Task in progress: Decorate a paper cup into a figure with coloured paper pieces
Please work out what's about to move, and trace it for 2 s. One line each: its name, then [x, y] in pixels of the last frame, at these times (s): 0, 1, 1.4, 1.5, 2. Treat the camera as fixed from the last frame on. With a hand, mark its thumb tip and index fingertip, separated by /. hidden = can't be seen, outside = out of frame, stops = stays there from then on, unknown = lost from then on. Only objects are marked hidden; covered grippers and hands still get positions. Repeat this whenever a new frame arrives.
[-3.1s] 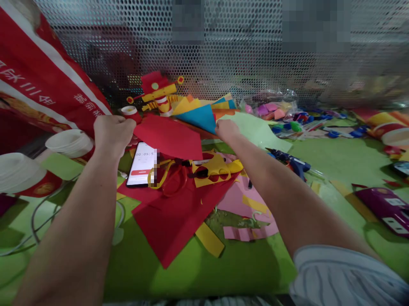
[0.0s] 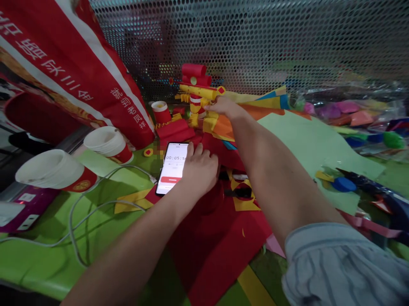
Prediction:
left hand: [216, 165]/[211, 164] [216, 167]/[212, 162] [224, 163]/[220, 160] [230, 166]/[225, 165] [232, 193]/[225, 191]

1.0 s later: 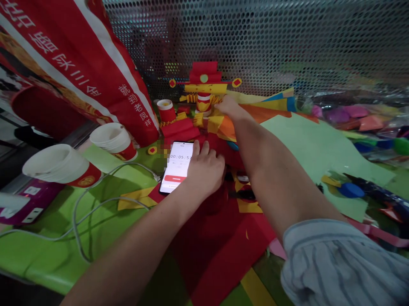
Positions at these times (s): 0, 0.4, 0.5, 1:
left hand: [222, 167]/[217, 162] [231, 163]/[226, 160] [236, 166]/[231, 165] [238, 194]/[230, 192]

